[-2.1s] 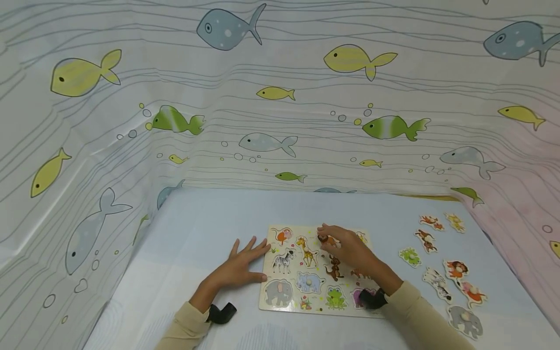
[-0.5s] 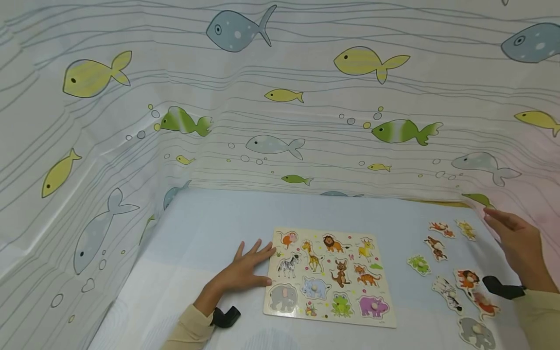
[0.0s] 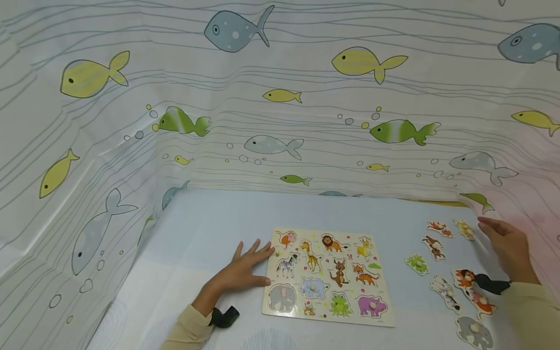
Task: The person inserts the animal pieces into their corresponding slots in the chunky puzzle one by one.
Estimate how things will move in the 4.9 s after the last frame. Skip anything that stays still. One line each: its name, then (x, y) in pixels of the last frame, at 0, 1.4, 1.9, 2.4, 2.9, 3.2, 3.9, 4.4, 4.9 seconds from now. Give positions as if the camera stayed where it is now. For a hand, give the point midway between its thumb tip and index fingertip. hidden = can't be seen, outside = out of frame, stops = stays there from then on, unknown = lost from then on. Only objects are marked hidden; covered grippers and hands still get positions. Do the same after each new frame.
yellow rabbit puzzle piece: (465, 228) (463, 229) (462, 227) (462, 228) (467, 227) (464, 220) (455, 217) (432, 225) (408, 231)
right hand: (479, 220) (469, 222) (465, 224) (463, 226) (470, 224) (470, 220) (454, 223) (431, 227) (404, 229)

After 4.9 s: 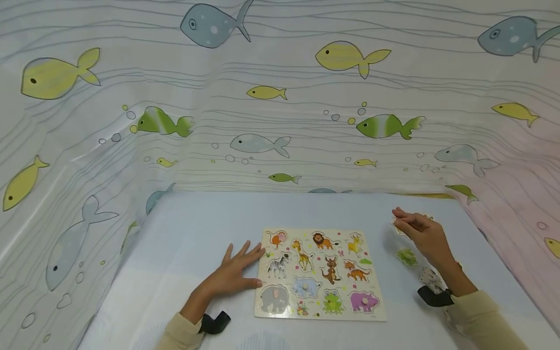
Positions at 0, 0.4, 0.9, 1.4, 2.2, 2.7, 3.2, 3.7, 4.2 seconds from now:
yellow rabbit puzzle piece: (398, 227) (382, 235) (365, 239) (357, 242) stops
right hand: (393, 223) (376, 229) (362, 234) (354, 239) (349, 246) (347, 247) (348, 245) (346, 245) (352, 232)

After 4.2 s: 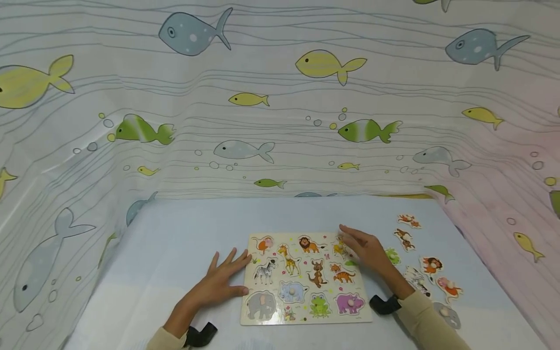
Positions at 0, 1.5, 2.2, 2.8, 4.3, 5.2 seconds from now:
orange tiger puzzle piece: (409, 221) (409, 221) (409, 221) (407, 220) (403, 214) (393, 215)
right hand: (338, 235) (413, 205) (411, 209) (406, 215) (402, 210) (389, 212)

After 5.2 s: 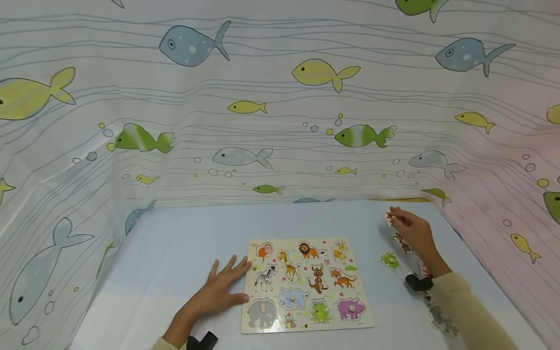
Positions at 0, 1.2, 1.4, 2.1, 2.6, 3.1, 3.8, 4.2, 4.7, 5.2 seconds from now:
orange tiger puzzle piece: (391, 218) (369, 235) (364, 240) (350, 261) (342, 273) (340, 276) stops
right hand: (387, 215) (367, 240) (363, 245) (347, 264) (339, 274) (335, 277) (335, 281) stops

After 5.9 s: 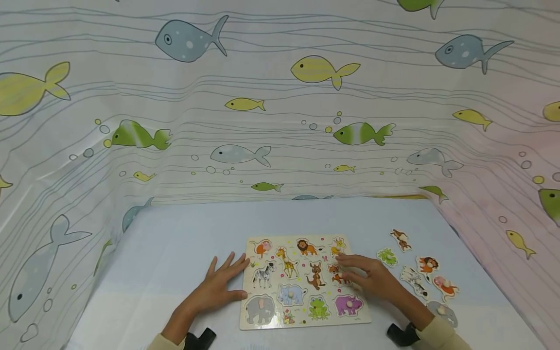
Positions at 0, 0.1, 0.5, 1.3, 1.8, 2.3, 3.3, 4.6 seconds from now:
gray elephant puzzle piece: (443, 313) (443, 313) (443, 313) (443, 313) (443, 313) (437, 313) (435, 312) (368, 268)
right hand: (336, 271) (339, 270) (366, 268) (429, 301) (432, 309) (433, 313) (428, 308) (365, 269)

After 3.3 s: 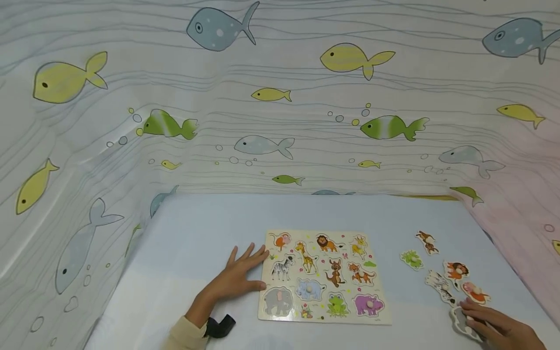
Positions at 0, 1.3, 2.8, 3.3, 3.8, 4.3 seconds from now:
gray elephant puzzle piece: (466, 323) (396, 272) (316, 282) (294, 288) (286, 289) (279, 300)
right hand: (454, 316) (388, 270) (308, 280) (290, 285) (281, 286) (275, 295)

